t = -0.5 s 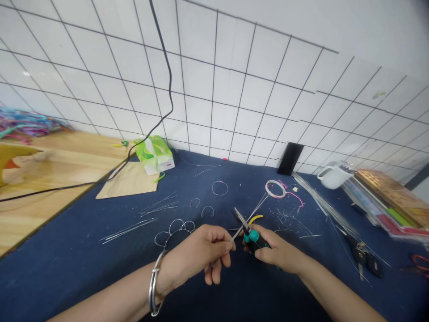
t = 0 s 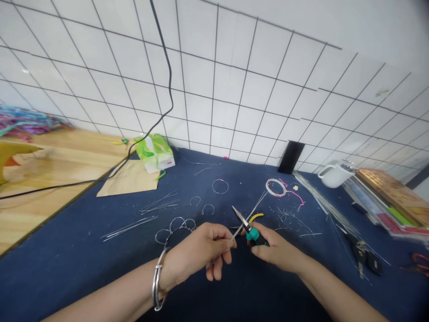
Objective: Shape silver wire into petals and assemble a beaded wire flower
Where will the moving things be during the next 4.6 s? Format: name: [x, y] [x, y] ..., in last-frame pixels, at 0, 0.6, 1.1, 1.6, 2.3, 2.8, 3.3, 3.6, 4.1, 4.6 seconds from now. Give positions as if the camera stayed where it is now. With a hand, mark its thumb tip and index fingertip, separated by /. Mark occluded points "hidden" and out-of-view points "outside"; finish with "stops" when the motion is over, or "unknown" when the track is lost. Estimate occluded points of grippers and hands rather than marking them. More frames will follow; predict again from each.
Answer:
teal and black pliers: [252, 233] [256, 233] [271, 237] [273, 235] [269, 237] [268, 241] [265, 243] [265, 242] [268, 248] [271, 259]
bundle of thin silver wires: [251, 214] [255, 215] [275, 218] [277, 214] [273, 215] [271, 219] [267, 224] [265, 222] [270, 226] [270, 236]
left hand: [235, 242]/[237, 248] [241, 242]/[241, 248] [255, 241]/[255, 248] [256, 236]/[256, 245] [253, 238]/[253, 246] [249, 245]/[250, 254] [243, 246]/[246, 256] [243, 244]/[246, 252] [247, 252]/[248, 261] [248, 265]/[251, 276]
right hand: [254, 250]/[242, 233] [255, 244]/[249, 236] [273, 251]/[268, 241] [273, 252]/[267, 241] [269, 261]/[263, 246] [270, 265]/[262, 248] [260, 258]/[261, 252] [263, 256]/[262, 250] [270, 272]/[260, 253] [267, 282]/[263, 266]

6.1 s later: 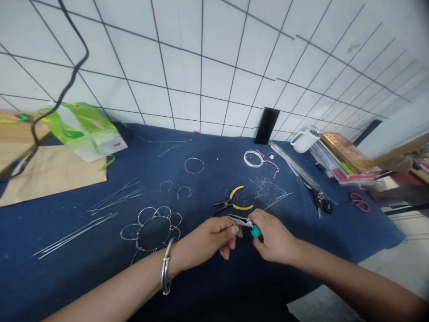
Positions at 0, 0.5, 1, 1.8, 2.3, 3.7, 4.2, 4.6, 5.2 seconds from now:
teal and black pliers: [254, 229] [249, 227] [245, 221] [247, 222] [244, 223] [241, 220] [239, 221] [237, 221] [239, 217]
bundle of thin silver wires: [261, 209] [259, 200] [253, 197] [246, 195] [247, 194] [238, 194] [239, 194] [240, 193] [239, 187]
left hand: [238, 228]/[239, 242] [236, 224]/[238, 239] [235, 215]/[238, 227] [236, 217]/[239, 228] [234, 220]/[238, 229] [231, 213]/[232, 224] [229, 216]/[232, 227] [221, 216]/[222, 228] [228, 212]/[231, 221]
right hand: [259, 238]/[250, 228] [255, 233]/[247, 224] [249, 230]/[241, 221] [254, 246]/[237, 229] [252, 242]/[238, 229] [244, 241]/[238, 230] [242, 243]/[233, 229] [231, 236]/[233, 230] [233, 230]/[234, 222]

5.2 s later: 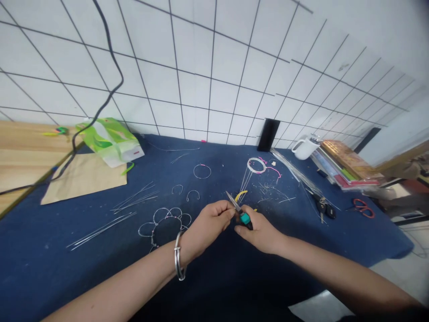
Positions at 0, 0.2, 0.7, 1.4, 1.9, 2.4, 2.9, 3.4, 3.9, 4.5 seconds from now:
bundle of thin silver wires: [244, 190] [245, 190] [250, 195] [251, 194] [252, 194] [257, 193] [256, 195] stops
left hand: [234, 211]/[237, 219] [234, 212]/[237, 220] [227, 215]/[228, 221] [226, 217]/[230, 214] [228, 215]/[228, 220] [241, 209]/[240, 221] [242, 210]/[245, 218] [243, 214]/[243, 221] [243, 216]/[242, 224] [240, 217]/[239, 227]
right hand: [239, 229]/[240, 221] [240, 230]/[240, 223] [238, 235]/[235, 223] [236, 227]/[233, 219] [240, 229]/[237, 222] [246, 234]/[243, 224] [251, 239]/[243, 224] [252, 237]/[245, 225] [246, 230]/[243, 227] [243, 228]/[242, 223]

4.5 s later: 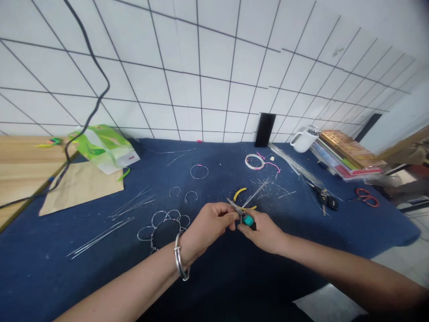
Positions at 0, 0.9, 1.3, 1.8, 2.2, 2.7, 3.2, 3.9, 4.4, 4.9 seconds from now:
right hand: [242, 226]/[240, 221] [251, 234]/[242, 226] [252, 233]/[242, 225] [252, 236]/[239, 223] [252, 238]/[240, 225] [247, 232]/[241, 227] [248, 230]/[239, 224] [253, 240]/[243, 229] [248, 234]/[243, 228] [250, 232]/[242, 224]

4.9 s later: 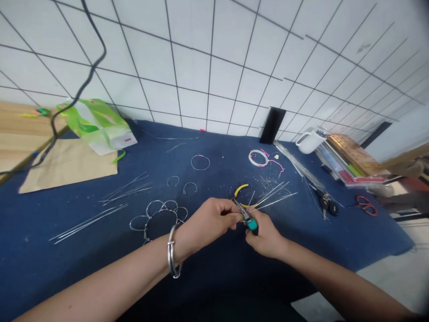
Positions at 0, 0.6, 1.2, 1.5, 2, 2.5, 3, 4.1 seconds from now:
bundle of thin silver wires: [264, 199] [251, 183] [252, 186] [252, 185] [253, 186] [251, 190] stops
left hand: [241, 216]/[237, 225] [239, 206]/[238, 211] [239, 209]/[236, 215] [239, 209]/[236, 216] [238, 210]/[235, 216] [237, 211]/[232, 216] [236, 210]/[235, 215] [233, 210]/[233, 216]
right hand: [251, 232]/[243, 223] [258, 237]/[240, 218] [254, 241]/[236, 220] [254, 241]/[236, 222] [252, 238]/[237, 223] [250, 233]/[241, 226] [246, 226]/[242, 225] [248, 232]/[243, 225]

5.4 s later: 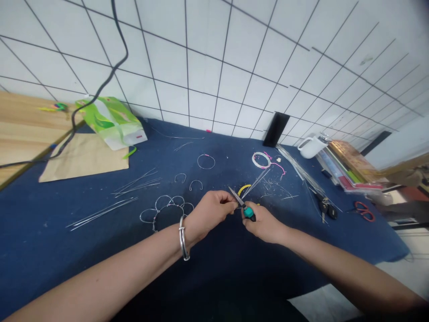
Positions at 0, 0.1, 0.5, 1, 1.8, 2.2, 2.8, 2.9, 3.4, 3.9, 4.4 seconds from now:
bundle of thin silver wires: [253, 186] [254, 187] [254, 187] [253, 186] [251, 189] [253, 191] [251, 192] [251, 193] [253, 195] [257, 193] [253, 192]
left hand: [239, 206]/[237, 210] [238, 208]/[237, 211] [240, 206]/[238, 212] [240, 204]/[239, 209] [243, 207]/[239, 212] [243, 209]/[240, 213] [243, 208]/[241, 213] [243, 210]/[241, 214] stops
right hand: [247, 221]/[246, 219] [249, 222]/[246, 218] [252, 232]/[248, 226] [254, 222]/[250, 218] [249, 225]/[249, 222] [252, 224]/[251, 220] [250, 229]/[247, 221] [250, 230]/[246, 220] [247, 230]/[247, 224] [249, 223]/[250, 220] [250, 229]/[252, 225]

